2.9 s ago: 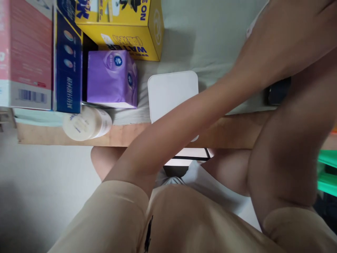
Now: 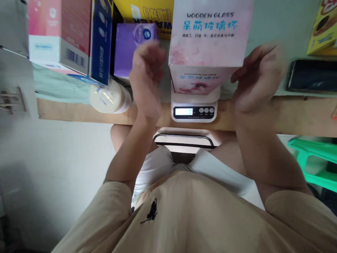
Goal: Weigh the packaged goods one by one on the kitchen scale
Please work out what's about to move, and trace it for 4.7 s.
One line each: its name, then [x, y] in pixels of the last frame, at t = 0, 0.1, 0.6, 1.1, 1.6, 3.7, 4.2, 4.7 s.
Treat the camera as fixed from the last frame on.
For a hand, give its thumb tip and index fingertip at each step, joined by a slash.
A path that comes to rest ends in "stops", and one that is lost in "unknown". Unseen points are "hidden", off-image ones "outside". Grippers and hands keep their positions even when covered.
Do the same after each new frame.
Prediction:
pink Wooden Glass box: [208, 42] [208, 42] [208, 42] [208, 42] [208, 42] [97, 3] [94, 8] [94, 3]
left hand: [140, 49]/[161, 53] [147, 77]/[154, 96] [160, 90]/[148, 108] [158, 90]/[145, 107] [156, 90]/[145, 107] unknown

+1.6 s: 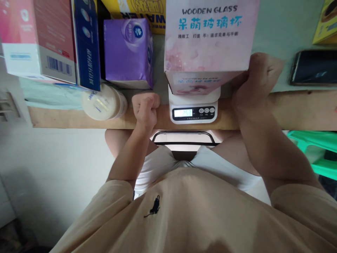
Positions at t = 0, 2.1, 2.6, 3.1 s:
pink Wooden Glass box: [209, 42] outside [72, 4] outside

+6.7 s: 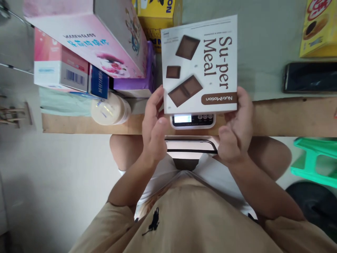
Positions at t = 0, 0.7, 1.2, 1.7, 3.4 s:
white Super Meal box: [200, 65] [200, 64] [200, 64] [200, 64] [285, 39]
left hand: [160, 119]/[163, 86] [153, 113]/[143, 125] [143, 113]/[133, 129] [143, 114]/[134, 131] [249, 131]/[247, 56]
right hand: [221, 128]/[237, 84] [233, 96]/[237, 112] [249, 96]/[247, 114] [254, 98]/[253, 112] unknown

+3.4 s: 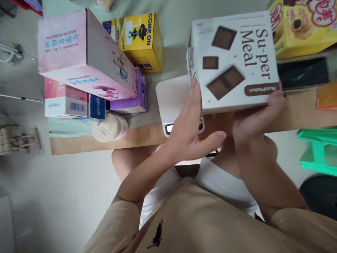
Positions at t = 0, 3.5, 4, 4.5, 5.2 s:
white Super Meal box: [233, 62] [180, 44] stops
yellow cream puff box: [304, 25] [253, 45] [204, 76] [178, 93] [178, 93]

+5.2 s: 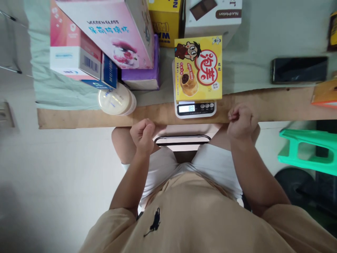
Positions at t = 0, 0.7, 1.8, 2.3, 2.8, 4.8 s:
yellow cream puff box: [199, 69] [199, 69] [201, 68] outside outside hidden
left hand: [152, 123]/[147, 136] [161, 128]/[154, 140] [193, 104]/[190, 79] unknown
right hand: [239, 107]/[235, 117] [234, 108]/[230, 117] [211, 104]/[222, 77] [260, 10]/outside outside unknown

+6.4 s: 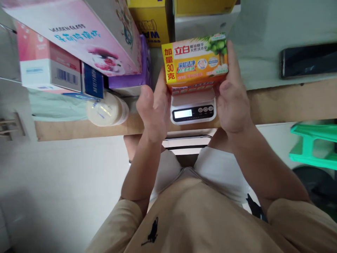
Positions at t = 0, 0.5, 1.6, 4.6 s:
left hand: [142, 75]/[183, 80] [155, 106]/[145, 124] [160, 108]/[151, 122] unknown
right hand: [220, 85]/[218, 39] [235, 92]/[224, 103] [227, 87]/[220, 100] outside

